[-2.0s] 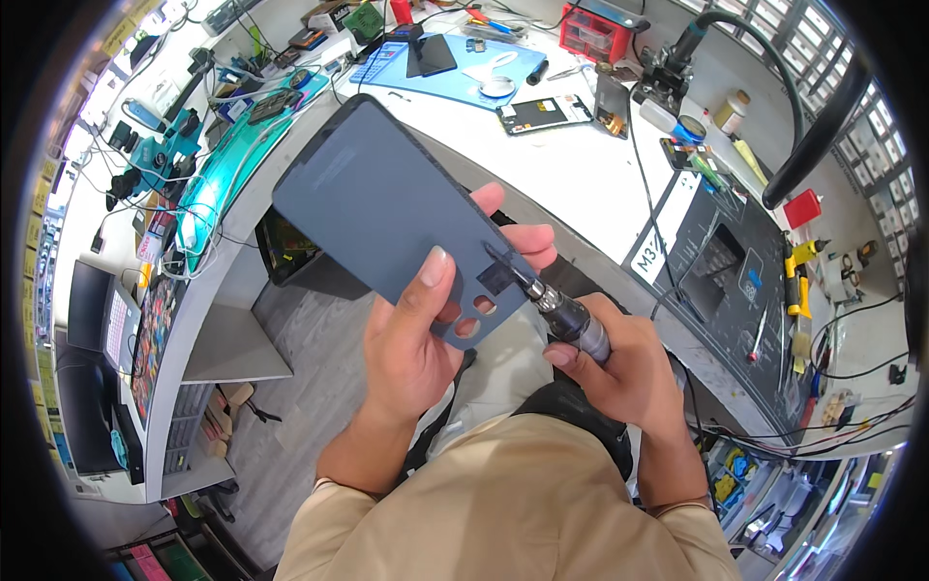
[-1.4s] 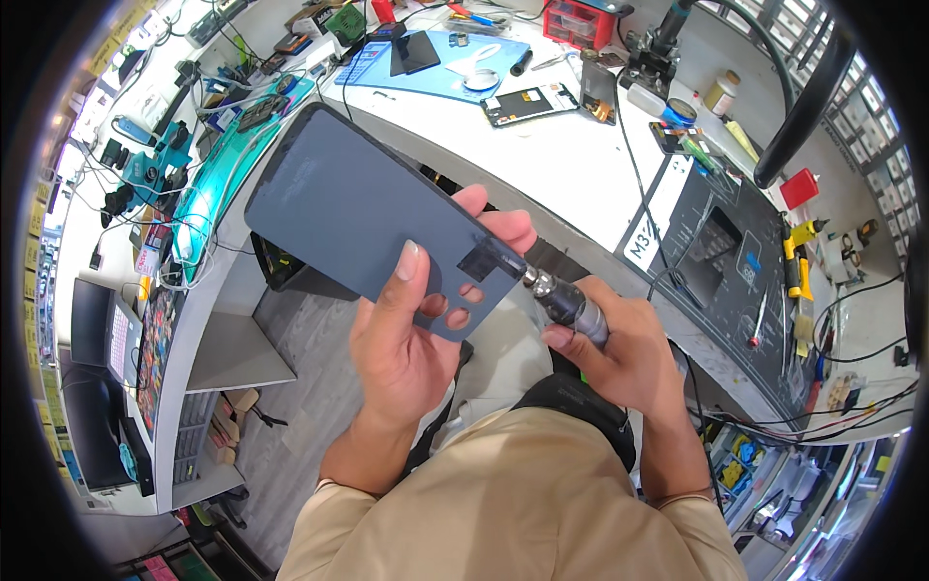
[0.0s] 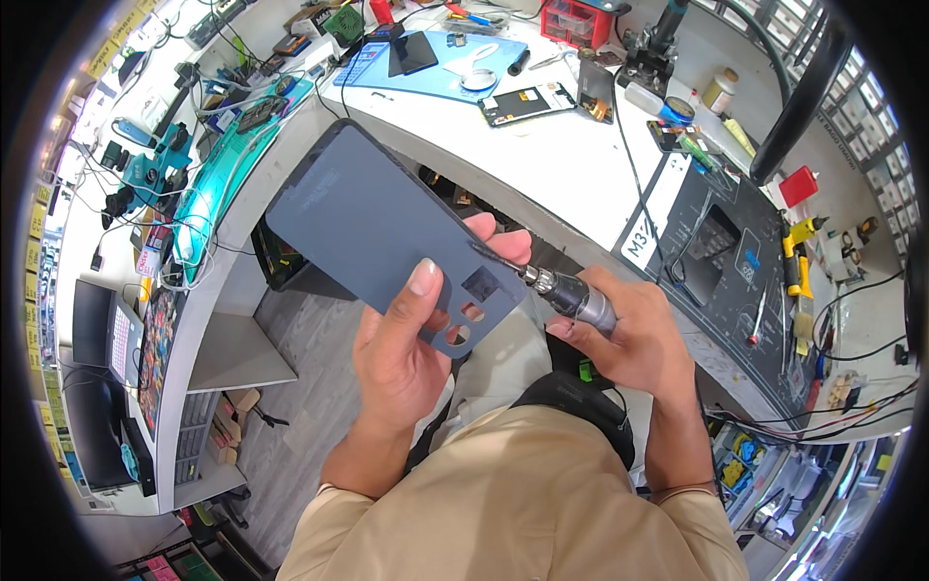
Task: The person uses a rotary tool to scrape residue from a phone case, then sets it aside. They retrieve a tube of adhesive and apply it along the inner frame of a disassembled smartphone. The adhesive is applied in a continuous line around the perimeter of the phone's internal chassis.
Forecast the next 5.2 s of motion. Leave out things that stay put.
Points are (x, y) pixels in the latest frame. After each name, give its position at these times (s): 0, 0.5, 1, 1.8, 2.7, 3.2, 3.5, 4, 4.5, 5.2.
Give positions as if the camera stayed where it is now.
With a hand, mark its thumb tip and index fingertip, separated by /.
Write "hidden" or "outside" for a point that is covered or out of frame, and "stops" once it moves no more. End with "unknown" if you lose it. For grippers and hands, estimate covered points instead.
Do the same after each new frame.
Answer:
blue-gray phone back cover: (395, 237) (408, 244) (408, 248) (416, 246) (426, 254) (427, 254) (432, 256) (432, 261) (435, 267) (420, 248)
silver and black rotary tool: (573, 298) (577, 291) (572, 285) (578, 288) (572, 283) (574, 290) (573, 288) (572, 284) (573, 279) (572, 298)
left hand: (420, 256)/(478, 217) (441, 262)/(489, 227) (456, 271)/(490, 228) (445, 260)/(488, 221) (457, 285)/(479, 221) (455, 281)/(478, 218) (465, 286)/(485, 222) (466, 288)/(477, 226) (470, 299)/(481, 234) (443, 278)/(473, 214)
right hand: (549, 332)/(575, 298) (550, 322)/(580, 287) (547, 317)/(574, 282) (554, 317)/(578, 282) (548, 316)/(571, 273) (550, 319)/(571, 279) (551, 318)/(573, 281) (548, 316)/(570, 281) (546, 311)/(571, 277) (549, 332)/(576, 296)

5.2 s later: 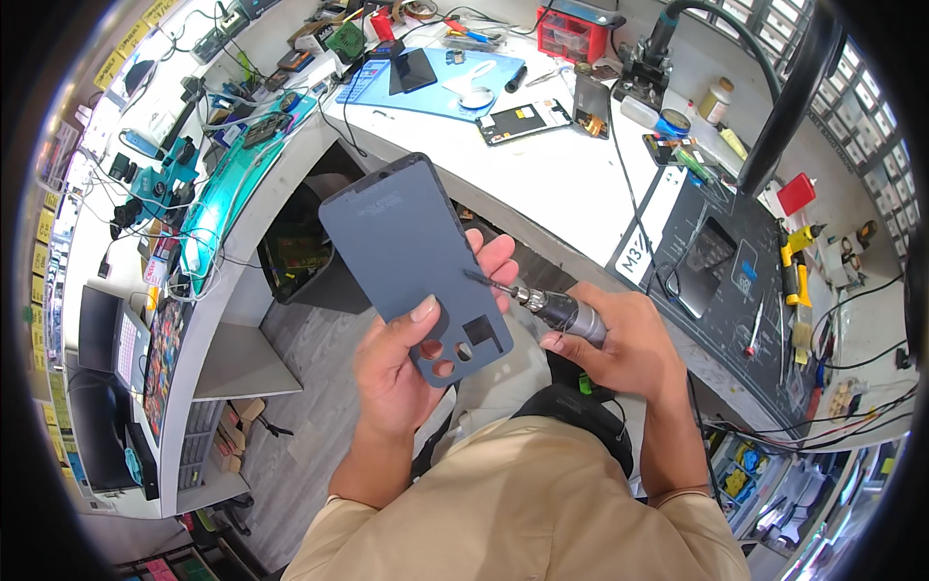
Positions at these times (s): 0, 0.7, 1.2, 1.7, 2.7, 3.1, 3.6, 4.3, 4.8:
blue-gray phone back cover: (414, 269) (420, 277) (429, 280) (430, 286) (469, 286) (446, 293) (460, 293) (473, 306) (477, 311)
left hand: (434, 299)/(466, 235) (442, 308)/(468, 244) (453, 313)/(472, 248) (465, 324)/(472, 249) (478, 315)/(509, 257) (423, 266)/(475, 218) (442, 275)/(492, 227) (448, 290)/(494, 240) (466, 309)/(499, 251)
right hand: (541, 347)/(569, 312) (537, 336)/(561, 312) (539, 336)/(559, 308) (544, 337)/(560, 307) (528, 343)/(536, 311) (536, 363)/(547, 332) (548, 341)/(575, 304) (546, 335)/(573, 312) (544, 334)/(571, 313)

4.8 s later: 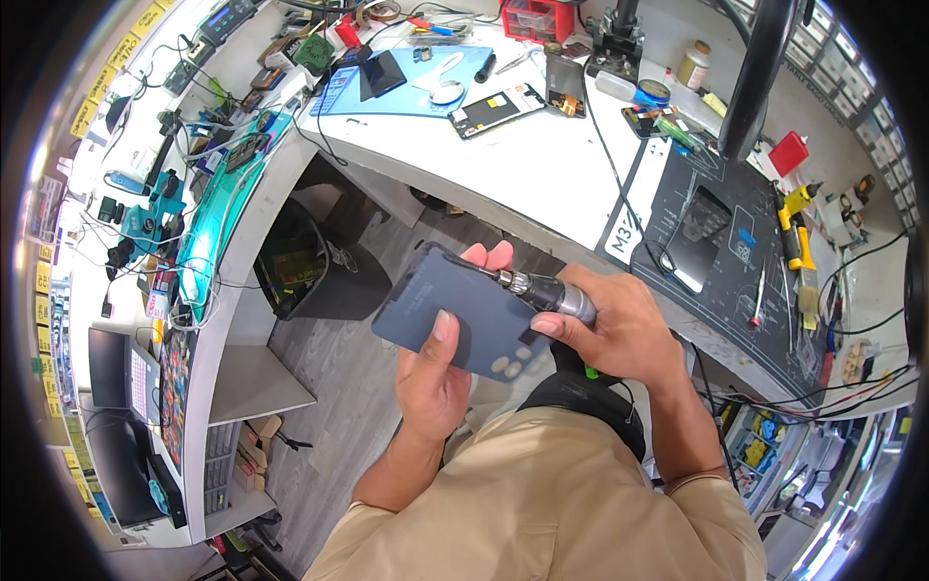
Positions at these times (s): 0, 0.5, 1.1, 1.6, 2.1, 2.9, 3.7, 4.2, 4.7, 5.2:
blue-gray phone back cover: (457, 314) (434, 310) (456, 315) (463, 338) (440, 342) (437, 350) (443, 357) (444, 357) (443, 346) (454, 349)
silver and black rotary tool: (552, 295) (550, 296) (546, 287) (560, 266) (559, 289) (565, 284) (558, 286) (559, 284) (563, 287) (569, 284)
left hand: (443, 314)/(475, 249) (419, 300)/(426, 220) (437, 305)/(456, 232) (450, 317)/(464, 242) (421, 348)/(460, 232) (423, 355)/(474, 251) (428, 366)/(474, 266) (425, 364)/(474, 261) (413, 341)/(466, 239) (441, 341)/(472, 248)
right hand: (532, 328)/(562, 302) (529, 326)/(555, 307) (523, 321)/(551, 297) (538, 292)/(567, 282) (542, 322)/(562, 282) (552, 315)/(573, 279) stops

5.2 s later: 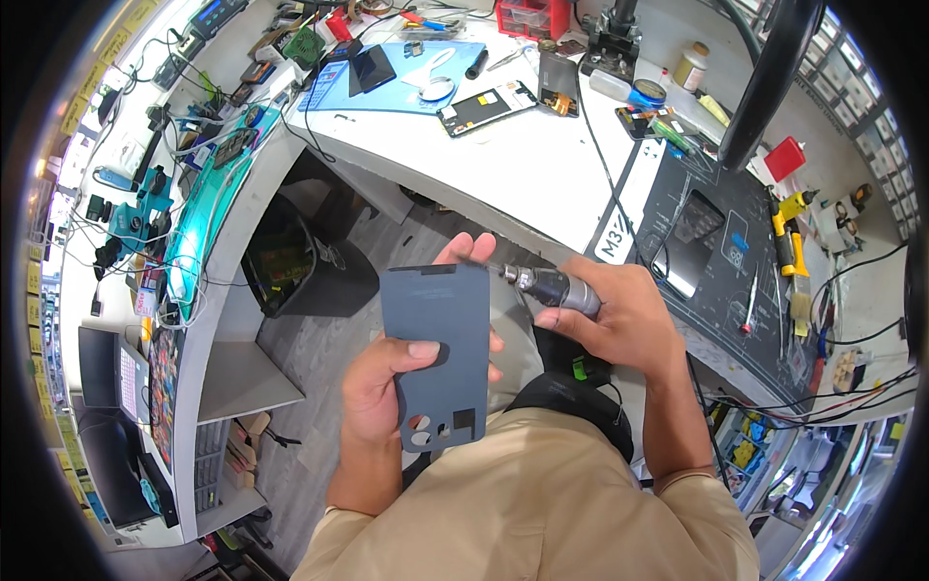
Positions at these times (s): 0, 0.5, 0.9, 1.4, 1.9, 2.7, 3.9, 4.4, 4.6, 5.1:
blue-gray phone back cover: (438, 357) (432, 364) (434, 364) (443, 363) (439, 364) (437, 365) (456, 370) stops
silver and black rotary tool: (557, 289) (548, 297) (541, 297) (537, 296) (534, 296) (545, 295) (546, 305) (544, 307) (546, 307) (555, 304)
left hand: (424, 351)/(457, 251) (432, 363)/(469, 263) (438, 364)/(468, 263) (447, 366)/(470, 263) (444, 367)/(463, 266) (428, 354)/(463, 263) (462, 360)/(472, 269) (471, 344)/(475, 257) (474, 352)/(482, 270) (458, 350)/(476, 263)
right hand: (536, 322)/(558, 286) (530, 329)/(561, 299) (531, 330)/(552, 295) (528, 326)/(553, 294) (522, 328)/(547, 294) (527, 325)/(557, 296) (527, 336)/(556, 312) (528, 338)/(562, 312) stops

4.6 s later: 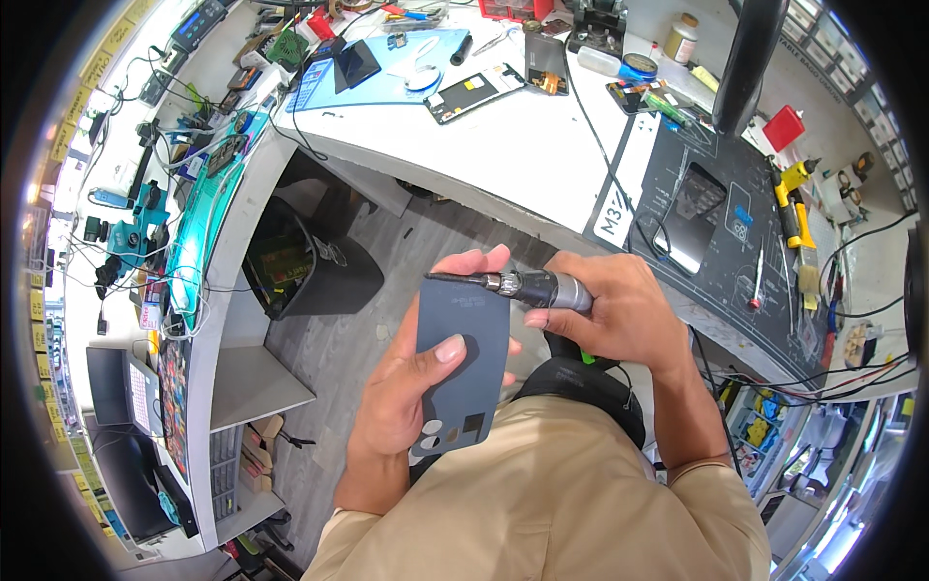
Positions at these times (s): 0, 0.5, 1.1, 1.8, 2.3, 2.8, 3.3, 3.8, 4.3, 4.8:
blue-gray phone back cover: (462, 362) (457, 357) (451, 353) (358, 242) (368, 210) (462, 183) (496, 187) (469, 192) (481, 196) (472, 202)
silver and black rotary tool: (546, 290) (554, 287) (559, 271) (814, 333) hidden hidden hidden hidden hidden hidden
left hand: (467, 342)/(476, 256) (451, 341)/(469, 249) (447, 338)/(457, 248) (307, 226)/(341, 172) (300, 193)/(352, 131) (405, 157)/(455, 115) (441, 150)/(491, 114) (412, 165)/(459, 120) (426, 167)/(475, 123) (416, 174)/(466, 129)
right hand: (530, 324)/(566, 296) (536, 322)/(566, 295) (535, 312)/(557, 284) (857, 389)/(759, 310) unknown

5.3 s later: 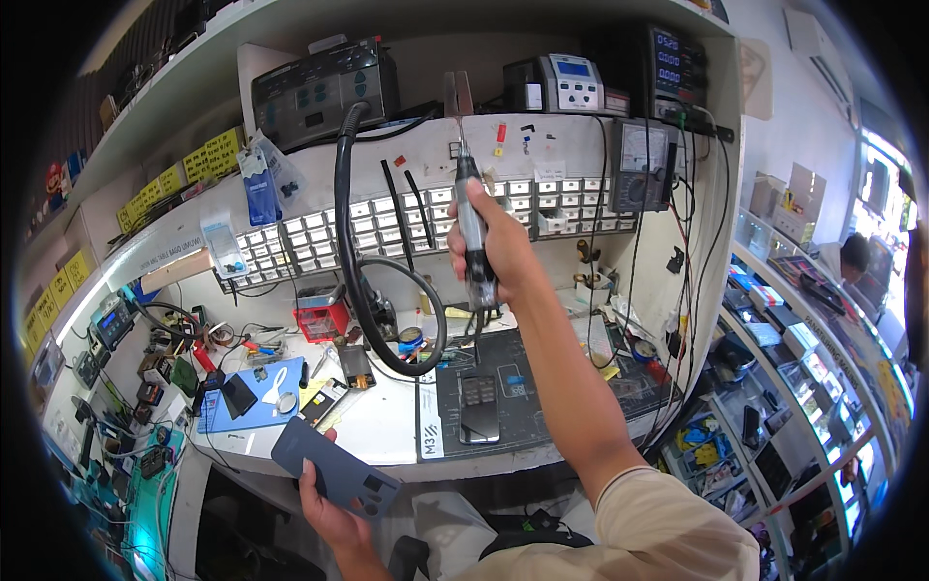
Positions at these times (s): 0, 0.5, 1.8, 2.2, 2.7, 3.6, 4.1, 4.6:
blue-gray phone back cover: (334, 469) (351, 443) (286, 464) (292, 466) (311, 464) (351, 491) (339, 463) (311, 492)
silver and black rotary tool: (472, 212) (468, 338) (434, 450) (437, 452) (439, 434) (413, 413) (390, 422) (393, 484)
left hand: (302, 461)/(316, 433) (329, 450)/(332, 390) (226, 480)/(249, 403) (230, 481)/(252, 405) (239, 465)/(285, 399) (288, 463)/(368, 440) (369, 491)/(351, 449) (304, 499)/(295, 451)
right hand: (474, 181)/(452, 215) (464, 358)/(457, 363) (437, 478)/(437, 444) (440, 478)/(438, 444) (437, 466)/(435, 433) (408, 460)/(403, 424) (381, 454)/(389, 445) (396, 506)/(395, 476)

